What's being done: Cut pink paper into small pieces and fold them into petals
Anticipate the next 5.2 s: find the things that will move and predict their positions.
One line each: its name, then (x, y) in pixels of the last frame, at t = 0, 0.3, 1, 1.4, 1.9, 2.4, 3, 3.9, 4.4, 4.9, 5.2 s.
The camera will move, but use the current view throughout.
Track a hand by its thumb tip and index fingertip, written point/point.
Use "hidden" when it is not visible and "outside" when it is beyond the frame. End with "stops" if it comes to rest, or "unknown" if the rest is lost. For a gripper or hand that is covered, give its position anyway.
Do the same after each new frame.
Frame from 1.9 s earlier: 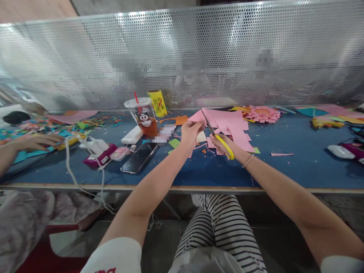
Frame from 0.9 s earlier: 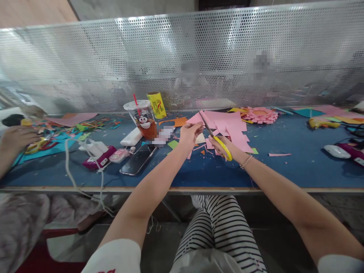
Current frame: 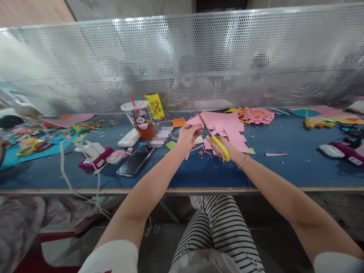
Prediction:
yellow and red handled scissors: (213, 137) (213, 137) (214, 137) (214, 136) (217, 133) (226, 125) (225, 124) (227, 124) (228, 123) (229, 124) (220, 128)
small pink paper piece: (196, 122) (196, 123) (197, 124) (199, 126) (201, 127) (207, 134) (211, 135) (211, 136) (211, 135) (208, 132) (199, 125)
left hand: (202, 125)/(200, 125) (203, 126)/(200, 126) (204, 128)/(203, 127) (206, 129)/(205, 129) (207, 130)/(205, 130) (214, 139)/(211, 137) (211, 133)/(207, 135) (209, 136)/(209, 136) (209, 136)/(207, 135) (208, 132)/(205, 132) (201, 125)/(200, 125)
right hand: (205, 139)/(213, 148) (206, 137)/(212, 147) (206, 137)/(214, 147) (206, 137)/(214, 146) (208, 134)/(216, 141) (215, 134)/(220, 132) (215, 135)/(220, 133) (215, 133)/(221, 132) (217, 131)/(223, 131) (217, 129)/(224, 130) (212, 134)/(217, 136)

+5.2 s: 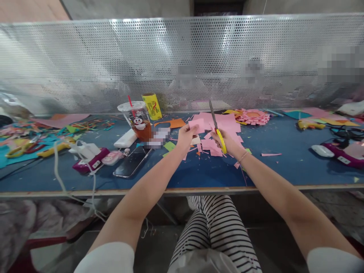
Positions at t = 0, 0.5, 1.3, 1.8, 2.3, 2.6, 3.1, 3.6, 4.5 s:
yellow and red handled scissors: (217, 129) (221, 127) (228, 124) (228, 124) (226, 125) (229, 124) (232, 124) (233, 124) (235, 123)
small pink paper piece: (197, 126) (206, 137) (209, 133) stops
left hand: (199, 126)/(198, 126) (210, 139)/(208, 138) (205, 135)/(208, 134) (208, 134)/(204, 133) (210, 135)/(206, 135) (209, 134)/(206, 130) (207, 131)/(206, 130) (207, 130)/(206, 131) (206, 132)/(207, 135)
right hand: (210, 135)/(214, 136) (212, 137)/(216, 133) (216, 131)/(221, 129) (214, 130)/(221, 129) (212, 133)/(218, 133) (214, 130)/(219, 131) (215, 128)/(221, 129) (215, 128)/(221, 129) (218, 127)/(226, 127)

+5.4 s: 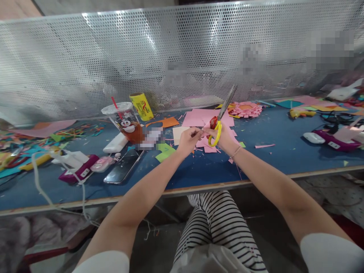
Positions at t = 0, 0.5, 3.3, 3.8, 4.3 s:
yellow and red handled scissors: (220, 120) (239, 113) (199, 136) stops
small pink paper piece: (205, 132) (205, 134) hidden hidden (183, 124)
right hand: (203, 127)/(213, 127) (220, 115)/(229, 117) (193, 144)/(197, 143) (194, 142)/(200, 145) (194, 140)/(199, 144)

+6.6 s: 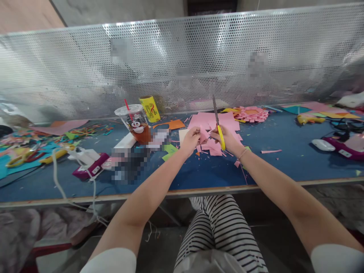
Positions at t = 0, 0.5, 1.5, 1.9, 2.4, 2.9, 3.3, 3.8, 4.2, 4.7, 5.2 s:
yellow and red handled scissors: (218, 125) (218, 126) (222, 123) (238, 133) (246, 137) stops
right hand: (210, 135)/(215, 133) (207, 138)/(214, 133) (212, 132)/(218, 129) (235, 135)/(238, 135) (223, 129)/(224, 127) (209, 134)/(215, 135) (211, 136)/(211, 134) (210, 133)/(210, 133) (209, 136)/(210, 132) stops

